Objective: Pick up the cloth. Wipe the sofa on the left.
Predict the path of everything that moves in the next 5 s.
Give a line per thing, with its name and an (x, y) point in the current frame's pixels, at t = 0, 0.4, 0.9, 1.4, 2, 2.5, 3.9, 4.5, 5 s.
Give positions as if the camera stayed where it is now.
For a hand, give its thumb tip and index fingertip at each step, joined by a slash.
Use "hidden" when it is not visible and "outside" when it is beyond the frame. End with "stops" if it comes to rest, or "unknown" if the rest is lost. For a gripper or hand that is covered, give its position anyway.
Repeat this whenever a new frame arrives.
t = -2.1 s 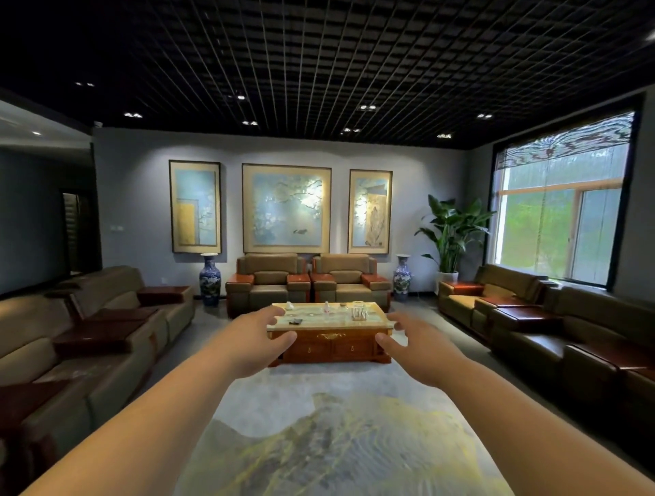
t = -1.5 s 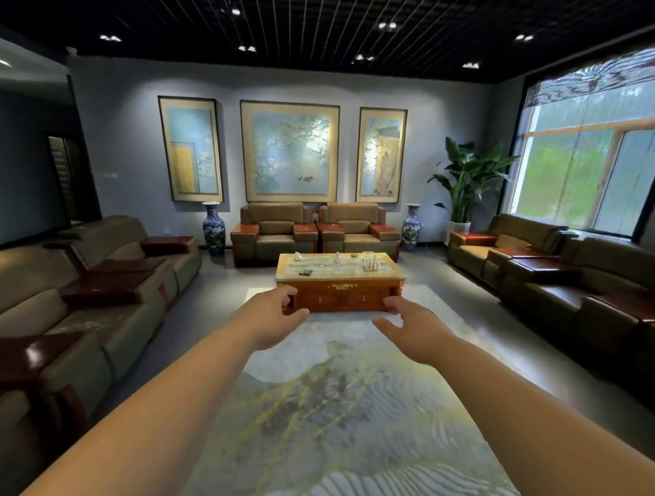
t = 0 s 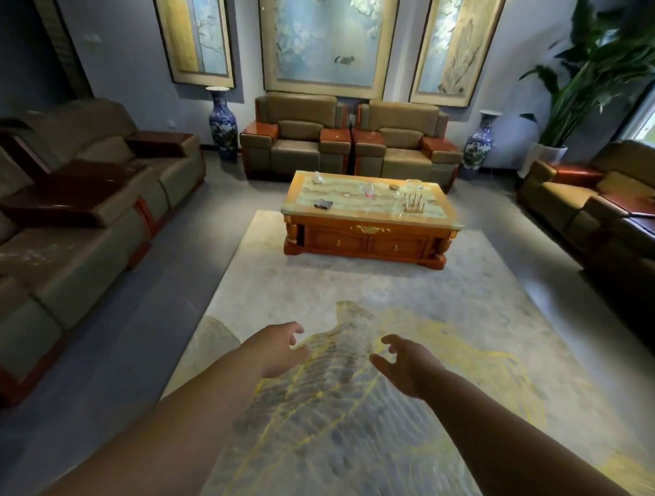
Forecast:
small gray cloth: (323, 204) (323, 204) (323, 204) (323, 204) (323, 204) (323, 204) (319, 197) (310, 160) (288, 149)
left hand: (312, 347)/(302, 330) (299, 291)/(293, 289) (322, 252)/(313, 254) (315, 218)/(308, 221) (306, 183)/(303, 186) (303, 172)/(299, 177) (303, 199)/(300, 203) (303, 159)/(300, 164) (282, 154)/(278, 157)
right hand: (370, 355)/(383, 339) (335, 298)/(347, 293) (355, 259)/(361, 260) (354, 220)/(360, 224) (328, 185)/(333, 189) (322, 175)/(326, 180) (320, 194)/(322, 196) (312, 159)/(312, 159) (289, 146)/(290, 150)

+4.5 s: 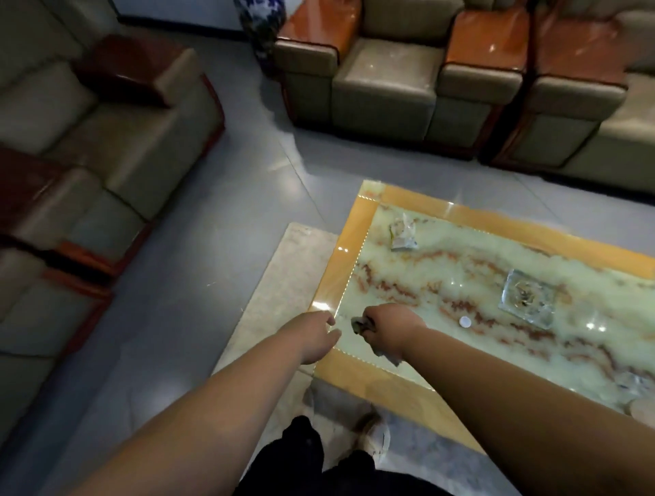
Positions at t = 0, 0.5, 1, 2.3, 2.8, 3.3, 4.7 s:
small gray cloth: (363, 327) (258, 374) outside outside outside hidden hidden
left hand: (340, 329)/(332, 321) (243, 365)/(239, 351) outside outside unknown
right hand: (370, 331)/(372, 330) (260, 372)/(272, 367) outside outside unknown

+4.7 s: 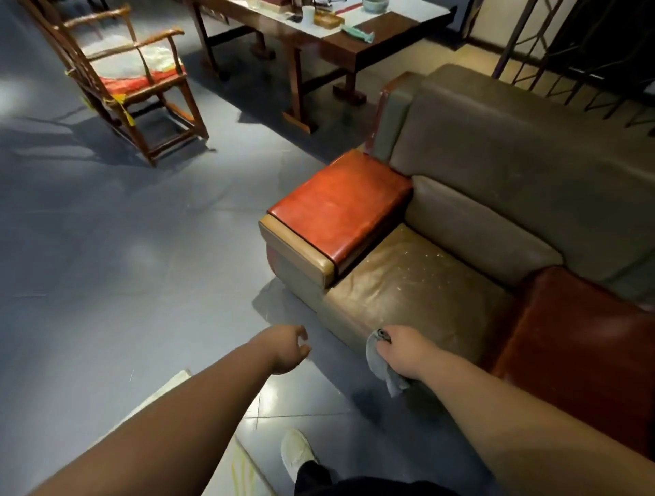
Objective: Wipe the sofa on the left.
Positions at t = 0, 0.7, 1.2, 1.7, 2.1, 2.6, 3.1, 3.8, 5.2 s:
small gray cloth: (382, 362) (363, 310) (361, 280) (355, 282) (355, 291) (354, 290) (359, 286) (377, 286) (409, 310)
left hand: (309, 344)/(303, 336) (322, 280)/(317, 275) (335, 254)/(332, 248) (341, 255)/(354, 240) (340, 255)/(354, 239) (340, 255)/(354, 239) (340, 256)/(354, 240) (339, 256)/(354, 240) (354, 257)/(365, 244)
right hand: (381, 340)/(381, 343) (363, 291)/(362, 300) (368, 277)/(367, 277) (339, 287)/(351, 285) (332, 293)/(347, 281) (337, 292)/(342, 285) (344, 289)/(346, 278) (362, 285)/(376, 277) (393, 299)/(411, 300)

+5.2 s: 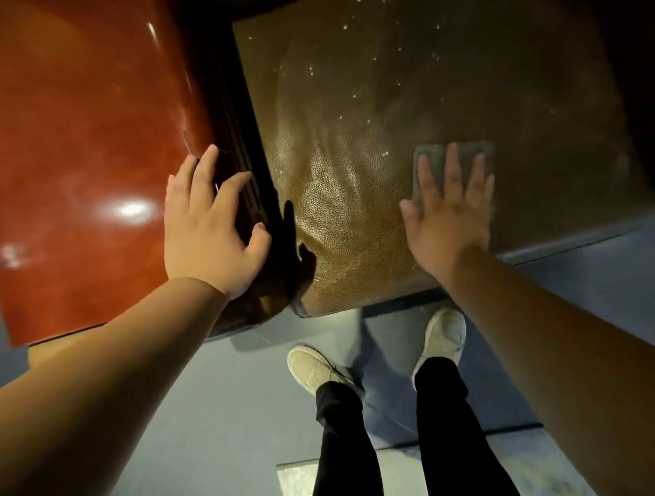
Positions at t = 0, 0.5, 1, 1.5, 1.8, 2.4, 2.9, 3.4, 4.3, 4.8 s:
small gray cloth: (452, 176) (363, 137) (319, 130) (308, 117) (300, 115) (268, 38) (269, 20) (292, 21) outside outside
left hand: (260, 222)/(238, 170) (250, 216)/(200, 157) (255, 212)/(202, 157) (263, 211)/(212, 163) (212, 97)/(176, 55) (169, 32)/outside (173, 43)/outside (171, 37)/outside outside (320, 38)/(298, 8)
right hand: (406, 193)/(429, 153) (316, 169)/(325, 129) (291, 176)/(276, 140) (287, 166)/(280, 128) (288, 158)/(271, 133) (255, 78)/(250, 55) (241, 48)/(238, 25) (267, 62)/(271, 26) outside outside

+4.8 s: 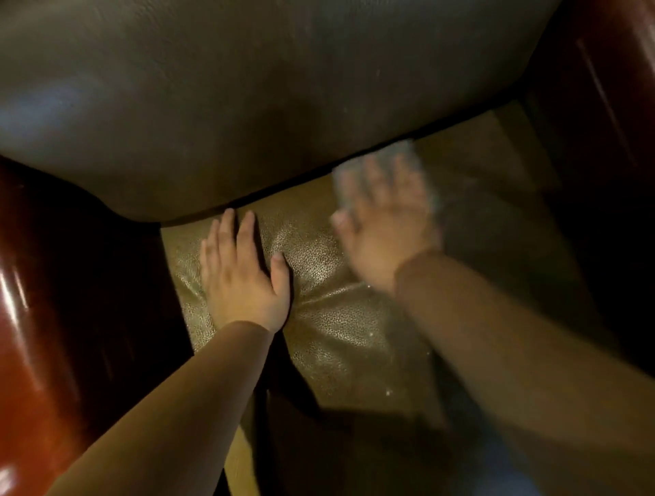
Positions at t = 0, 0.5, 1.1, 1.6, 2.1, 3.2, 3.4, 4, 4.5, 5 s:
small gray cloth: (381, 179) (427, 165) (439, 172) (488, 191) (441, 240) (563, 391) (502, 387) (623, 373) (632, 454) outside
left hand: (272, 251)/(244, 214) (273, 252)/(244, 216) (276, 250)/(247, 213) (275, 250)/(246, 214) (275, 327)/(246, 282) (420, 361)/(402, 299) (417, 360)/(404, 303) (412, 359)/(404, 303) (410, 359)/(406, 304) (421, 364)/(411, 306)
right hand: (336, 211)/(346, 167) (386, 197)/(393, 160) (435, 211)/(435, 164) (470, 233)/(477, 182) (416, 280)/(426, 229) (493, 419)/(525, 350) (485, 449)/(483, 370) (599, 403)/(612, 343) (573, 464)/(629, 434) outside

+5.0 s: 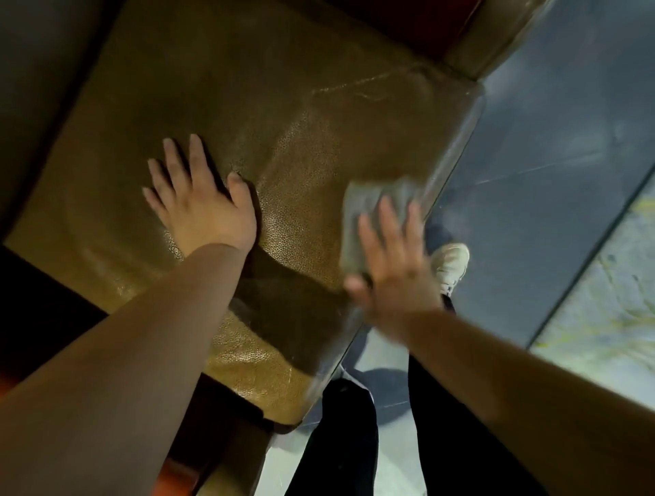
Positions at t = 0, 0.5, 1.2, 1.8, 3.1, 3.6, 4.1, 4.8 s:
small gray cloth: (379, 220) (389, 215) (395, 165) (334, 53) outside hidden hidden hidden
left hand: (229, 172)/(189, 138) (252, 195)/(219, 153) (308, 187)/(262, 153) (309, 193)/(263, 160) (309, 54)/(274, 75) outside unknown
right hand: (348, 270)/(369, 215) (351, 256)/(388, 211) (373, 211)/(381, 151) (329, 87)/(321, 36) outside unknown

